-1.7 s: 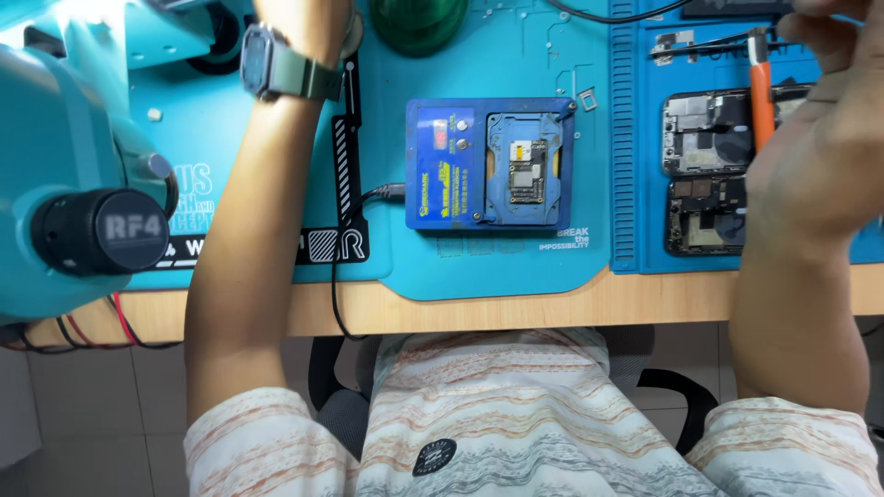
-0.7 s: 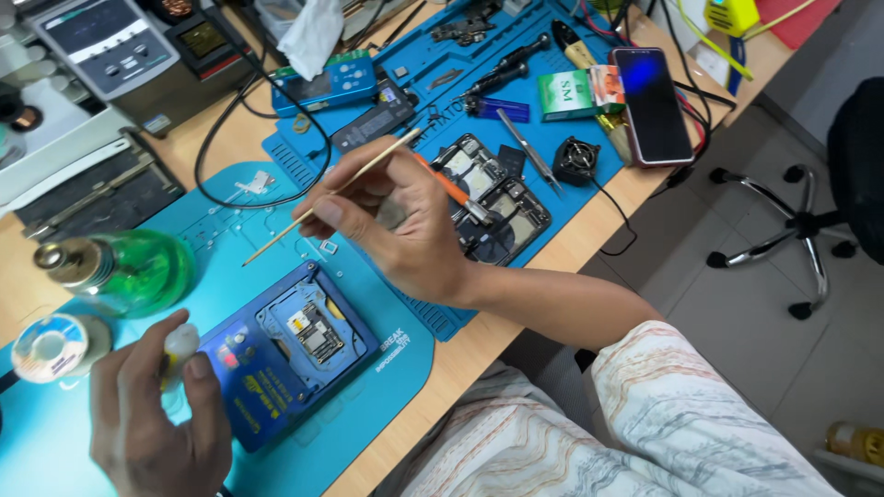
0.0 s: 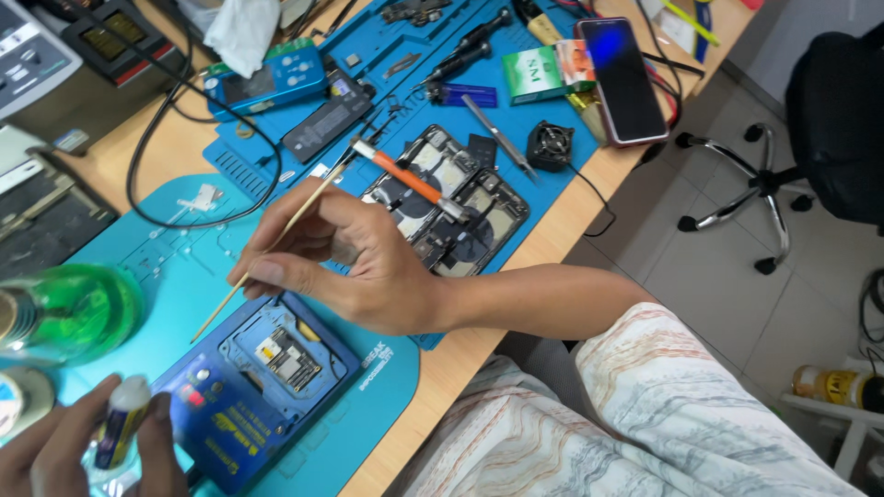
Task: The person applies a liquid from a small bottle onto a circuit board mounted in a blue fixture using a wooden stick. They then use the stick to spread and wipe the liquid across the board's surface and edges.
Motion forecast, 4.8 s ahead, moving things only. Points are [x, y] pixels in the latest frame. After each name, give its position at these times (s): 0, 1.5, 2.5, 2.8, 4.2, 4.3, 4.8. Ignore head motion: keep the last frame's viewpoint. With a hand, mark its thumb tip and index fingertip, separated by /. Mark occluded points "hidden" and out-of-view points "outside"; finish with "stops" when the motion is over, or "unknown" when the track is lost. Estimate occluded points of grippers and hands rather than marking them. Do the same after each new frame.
thin wooden stick: [269, 251] [248, 275] [251, 267] [252, 265] [269, 287] stops
Mechanic flux syringe tube: [120, 425] [133, 425] [115, 436] [118, 431] [16, 457] stops
left hand: [153, 389]/[104, 380] [146, 414]/[129, 394] [130, 419]/[107, 407] [146, 410]/[107, 396] [31, 424]/[23, 439] [31, 424]/[22, 439] [34, 425]/[22, 446]
right hand: [258, 269]/[258, 247] [224, 293]/[246, 263] [238, 277]/[256, 259] [237, 273]/[255, 252] [249, 290]/[260, 273] [251, 290]/[260, 276] [248, 292]/[256, 282]

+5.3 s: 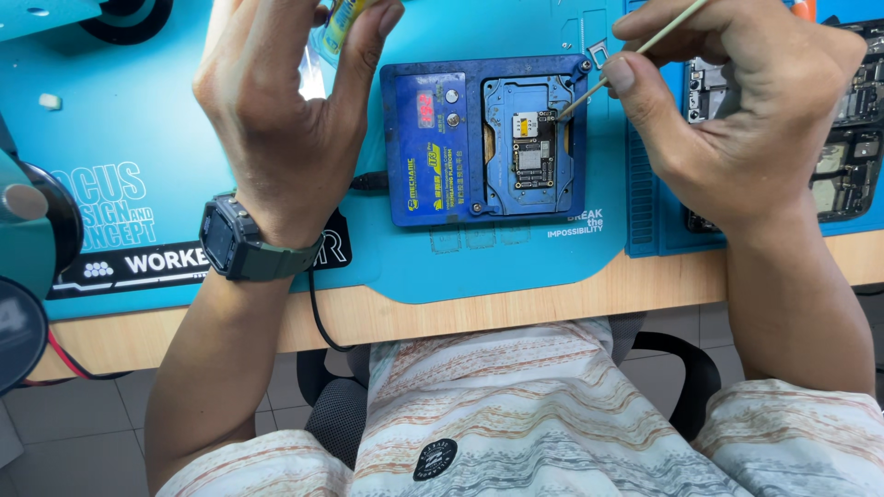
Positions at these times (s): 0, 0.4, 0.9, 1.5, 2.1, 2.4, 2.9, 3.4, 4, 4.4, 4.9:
thin wooden stick: [635, 54] [641, 52] [658, 51] [666, 50] [672, 52] [678, 53] outside outside [613, 30] [605, 39] [598, 46]
Mechanic flux syringe tube: [340, 22] [341, 20] [340, 20] [339, 19] [339, 20] [339, 21] [337, 10] outside [373, 11] [369, 16] [371, 21]
left hand: outside/[356, 11] outside/[353, 13] outside/[355, 6] outside/[355, 6] outside/[354, 3] outside/[354, 6] outside outside [401, 19]/outside [418, 27]/outside [393, 39]/outside
right hand: [620, 41]/[633, 42] [624, 35]/[645, 36] [624, 41]/[650, 44] [611, 51]/[638, 54] [623, 48]/[648, 53] [622, 49]/[652, 54] outside outside [614, 10]/outside [603, 21]/[621, 6] [598, 29]/[609, 25]

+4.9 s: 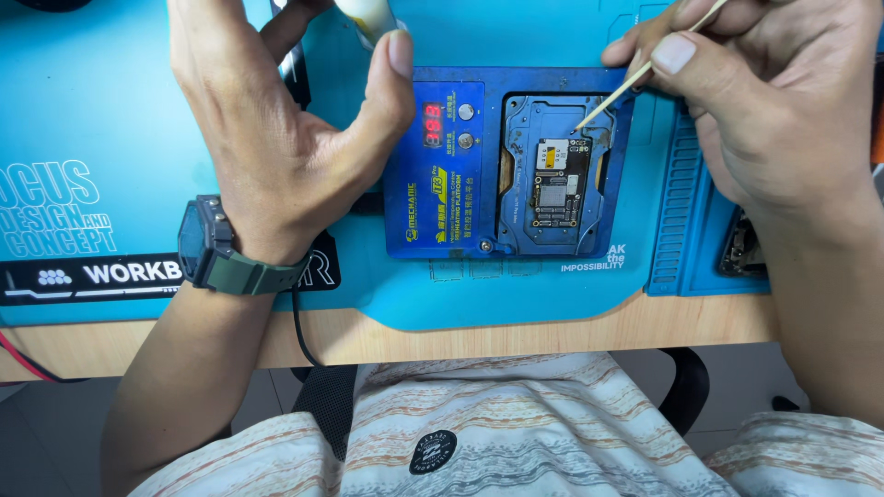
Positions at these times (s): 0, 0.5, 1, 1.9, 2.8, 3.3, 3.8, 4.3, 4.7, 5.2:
left hand: [398, 43]/outside [303, 157]/[228, 104] [453, 294]/[435, 109] [410, 279]/[445, 68] stops

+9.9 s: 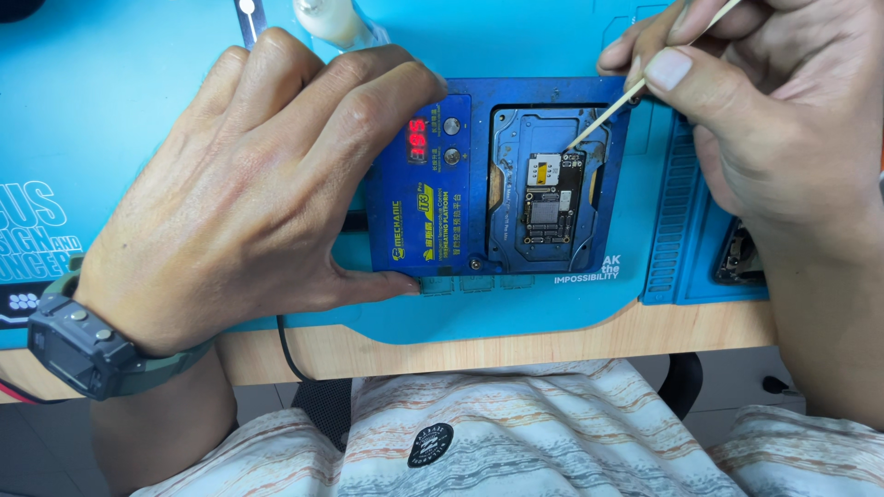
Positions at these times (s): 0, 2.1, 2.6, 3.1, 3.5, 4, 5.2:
thin wooden stick: [656, 73] [595, 92] [602, 84] [705, 96] [744, 120] [722, 120] [722, 116]
blue preheating fixture with circuit board: [489, 175] [490, 182] [482, 178] [512, 222] [517, 271] [510, 283] [495, 278]
left hand: [395, 298]/[421, 81] [425, 301]/[405, 89] [460, 276]/[470, 117] [470, 331]/[451, 157] [438, 387]/[403, 186] [418, 397]/[396, 187] [406, 391]/[397, 177]
right hand: [655, 50]/[680, 45] [617, 63]/[593, 71] [613, 48]/[630, 59] [736, 65]/[720, 69] [777, 106]/[799, 34] [760, 103]/[774, 39] [750, 104]/[775, 44]

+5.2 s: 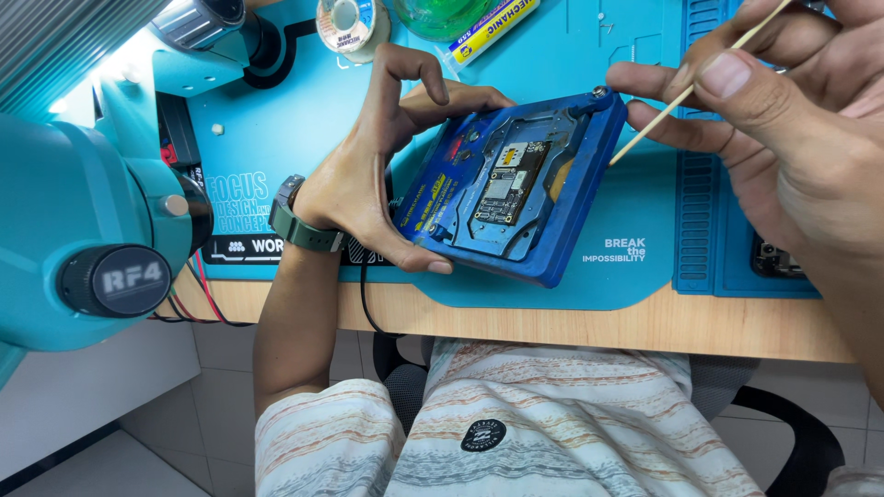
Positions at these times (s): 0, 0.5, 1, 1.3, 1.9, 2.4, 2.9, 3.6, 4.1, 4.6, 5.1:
thin wooden stick: [700, 80] [701, 80] [713, 69] [731, 53] [740, 41] [743, 32] [744, 27] [744, 25] [742, 35] [731, 65] [722, 76]
blue preheating fixture with circuit board: [503, 182] [502, 183] [497, 190] [491, 192] [477, 192] [481, 186] [480, 183] [480, 181] [479, 187] [463, 201] [460, 203]
left hand: [441, 268]/[439, 106] [442, 270]/[438, 106] [437, 274]/[434, 106] [437, 275]/[427, 106] [444, 268]/[421, 97] [450, 261]/[422, 90] [459, 255]/[420, 91] [460, 253]/[422, 88] [448, 261]/[417, 86] [408, 273]/[399, 106] [401, 270]/[396, 110]
right hand: [715, 65]/[732, 22] [716, 67]/[735, 25] [715, 63]/[747, 10] [721, 53]/[742, 3] [739, 36]/outside [734, 32]/outside [745, 22]/outside [735, 25]/outside [729, 38]/outside [715, 70]/[745, 25] [708, 81]/[736, 34]

